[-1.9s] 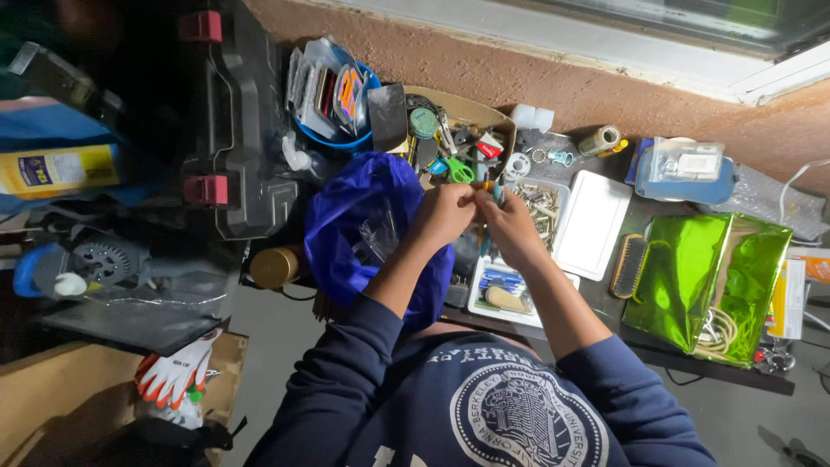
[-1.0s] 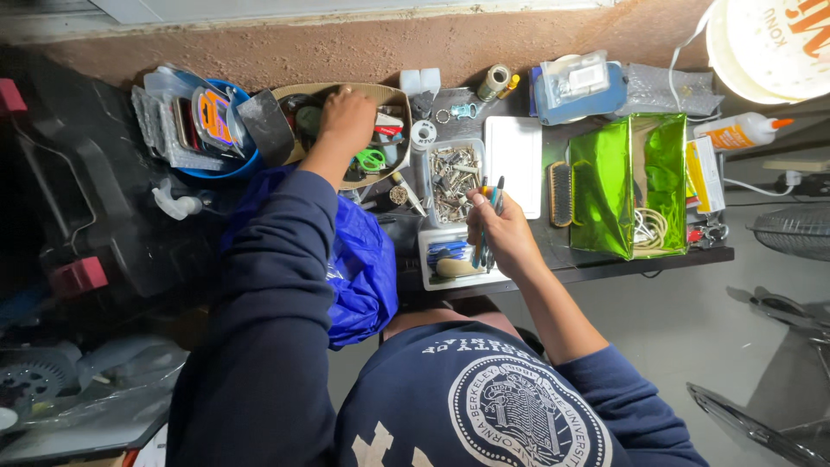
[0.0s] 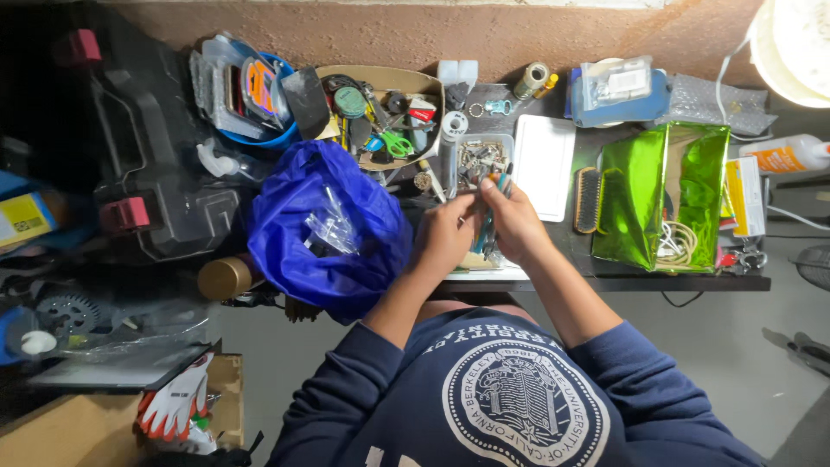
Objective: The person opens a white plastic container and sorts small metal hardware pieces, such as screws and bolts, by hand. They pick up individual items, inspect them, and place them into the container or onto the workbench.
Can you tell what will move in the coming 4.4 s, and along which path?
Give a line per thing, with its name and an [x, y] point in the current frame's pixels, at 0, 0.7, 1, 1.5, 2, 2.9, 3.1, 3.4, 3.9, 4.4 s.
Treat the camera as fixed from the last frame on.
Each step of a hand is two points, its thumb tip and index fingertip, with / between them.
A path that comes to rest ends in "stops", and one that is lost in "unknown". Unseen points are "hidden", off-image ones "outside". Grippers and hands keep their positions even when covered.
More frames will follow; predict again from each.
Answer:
bunch of blue and yellow pen-like tools: [490, 215] [612, 200] [632, 200] [615, 212] [601, 211] hidden hidden hidden [563, 234] [563, 234]
small red and white packet: [421, 112] [421, 112] [421, 112] [421, 112] [421, 112] [435, 105] [439, 104] [444, 101] [488, 224] [474, 241]
left hand: [478, 214]/[481, 199] [528, 285]/[525, 275] [522, 291]/[519, 281] [518, 296]/[515, 285] [504, 309]/[499, 299] [435, 262]/[433, 251] [423, 266]/[422, 260] [426, 255]/[425, 246] [478, 253]/[478, 243] [462, 273]/[459, 262]
right hand: [485, 180]/[479, 181] [566, 215]/[577, 199] [562, 219]/[583, 197] [570, 231]/[587, 210] [563, 230]/[564, 223] [417, 116]/[411, 96] [422, 102]/[414, 85] [441, 115]/[451, 104] [489, 227]/[492, 215] [480, 246]/[480, 230]

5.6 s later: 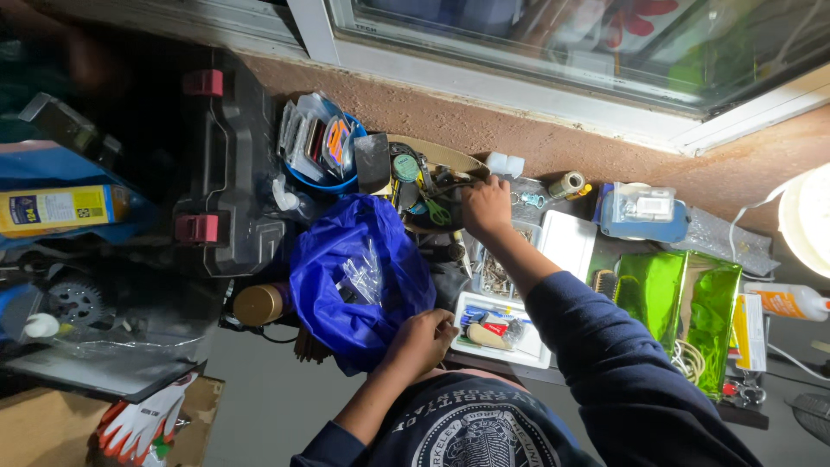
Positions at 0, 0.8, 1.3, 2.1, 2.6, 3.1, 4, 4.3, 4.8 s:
metal bolt with blue collar: hidden hidden [526, 307] [537, 281] [541, 275] [528, 258] hidden hidden hidden
left hand: [456, 331]/[454, 323] [469, 329]/[468, 316] [518, 323]/[514, 329] [506, 261]/[501, 252] [495, 252]/[495, 248] [499, 253]/[496, 242] [474, 263]/[474, 247] [476, 270]/[475, 257] [477, 281]/[475, 270]
right hand: [470, 202]/[468, 204] [512, 236]/[514, 229] [539, 297]/[533, 298] [530, 289]/[529, 293] [534, 284]/[535, 289] [526, 270]/[527, 276] [512, 244]/[512, 240] stops

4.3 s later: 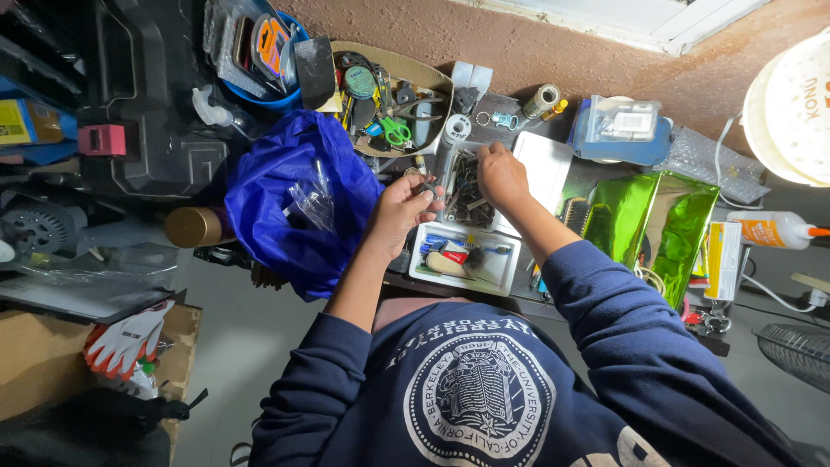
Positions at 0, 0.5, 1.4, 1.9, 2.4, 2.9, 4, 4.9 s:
left hand: [432, 194]/[433, 180] [432, 205]/[432, 194] [470, 214]/[474, 207] [470, 204]/[476, 202] [452, 203]/[454, 206] [457, 211]/[456, 221] [424, 224]/[428, 236] [402, 228]/[403, 228]
right hand: [481, 165]/[484, 163] [481, 168]/[482, 166] [486, 218]/[488, 191] [468, 220]/[472, 216] [508, 204]/[500, 200] [483, 223]/[485, 206] [456, 239]/[460, 228] [410, 233]/[403, 221]

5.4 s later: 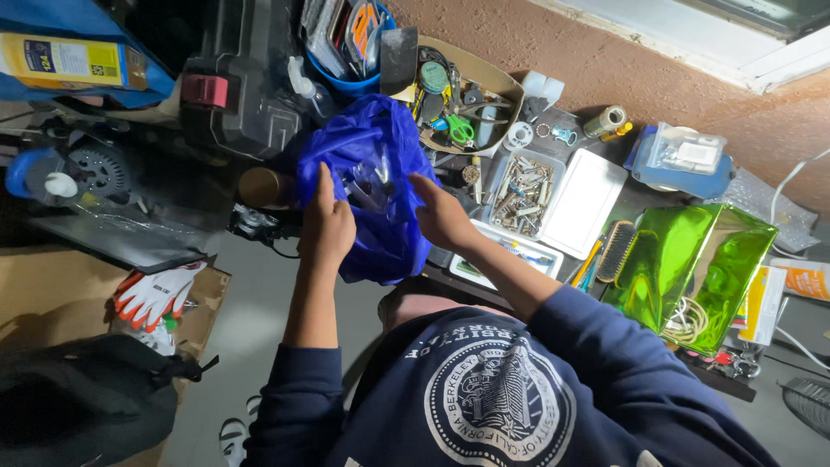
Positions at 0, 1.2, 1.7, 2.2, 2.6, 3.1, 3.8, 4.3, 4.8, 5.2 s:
metal bolt with blue collar: hidden hidden [512, 196] [494, 197] [494, 196] [499, 194] [499, 192] [512, 185] hidden hidden
left hand: [335, 206]/[320, 167] [499, 224]/[491, 223] [499, 215]/[495, 216] [485, 219]/[481, 222] [486, 218]/[483, 220] [488, 215]/[485, 217] [488, 213]/[485, 216] [502, 205]/[499, 206] [486, 210]/[492, 201] [481, 228]/[485, 212]
right hand: [419, 210]/[408, 175] [543, 241]/[545, 234] [541, 230]/[541, 224] [526, 217]/[513, 218] [561, 205]/[541, 185] [546, 229]/[528, 227] [555, 215]/[534, 197] [549, 230]/[545, 214] [541, 232]/[537, 225] [502, 223]/[505, 217]

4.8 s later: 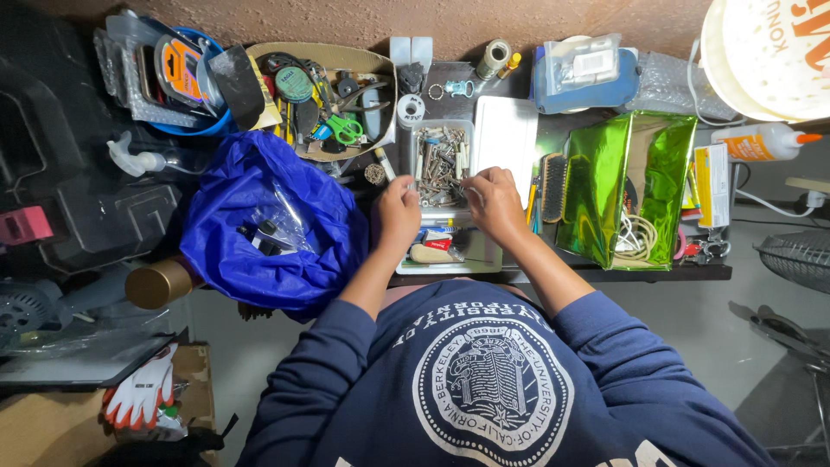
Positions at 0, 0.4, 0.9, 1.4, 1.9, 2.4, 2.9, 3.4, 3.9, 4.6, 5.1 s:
small bunch of metal sleeves: hidden [408, 189] [409, 187] [407, 185] [412, 183] [407, 180] [405, 185] [346, 196] [250, 212] stops
left hand: [408, 193]/[410, 180] [413, 210]/[412, 191] [413, 212]/[412, 193] [411, 209]/[412, 197] [431, 205]/[432, 199] [430, 199]/[433, 204] [407, 203]/[398, 190] [347, 207]/[340, 205] [259, 231]/[238, 228] [418, 204]/[418, 195] [424, 217]/[420, 192]
right hand: [471, 193]/[464, 187] [431, 196]/[432, 189] [448, 166]/[448, 162] [458, 154]/[455, 155] [453, 175]/[452, 169] [454, 167]/[457, 162] [460, 175]/[463, 162] [448, 181]/[450, 168] [454, 179]/[455, 166] [485, 192]/[481, 185] [458, 228]/[467, 199]

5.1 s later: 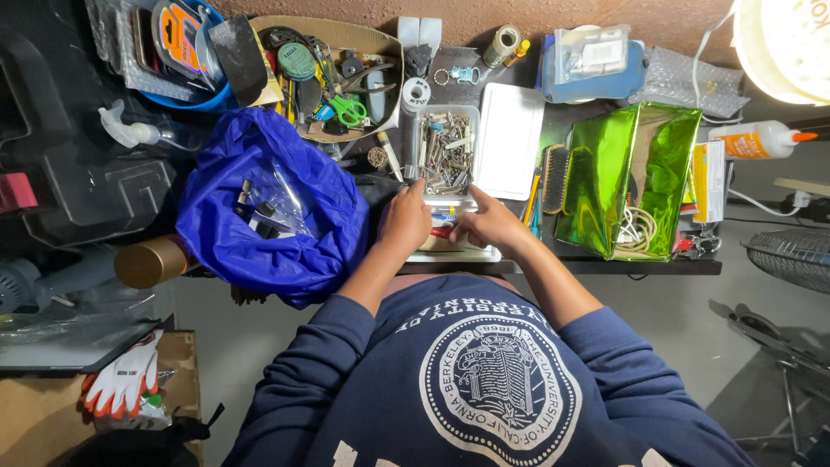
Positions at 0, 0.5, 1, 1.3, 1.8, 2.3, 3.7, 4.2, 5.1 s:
left hand: [426, 207]/[422, 181] [426, 209]/[423, 185] [427, 209]/[422, 184] [426, 209]/[421, 185] [429, 210]/[424, 186] [428, 209]/[423, 183] [404, 216]/[403, 195] [408, 242]/[410, 219] [413, 228]/[410, 206]
right hand: [461, 218]/[469, 189] [461, 214]/[454, 184] [449, 201]/[459, 165] [444, 207]/[433, 174] [464, 196]/[460, 177] [446, 183]/[451, 147] [490, 175]/[484, 166] [471, 196]/[467, 185] [443, 170]/[456, 158]

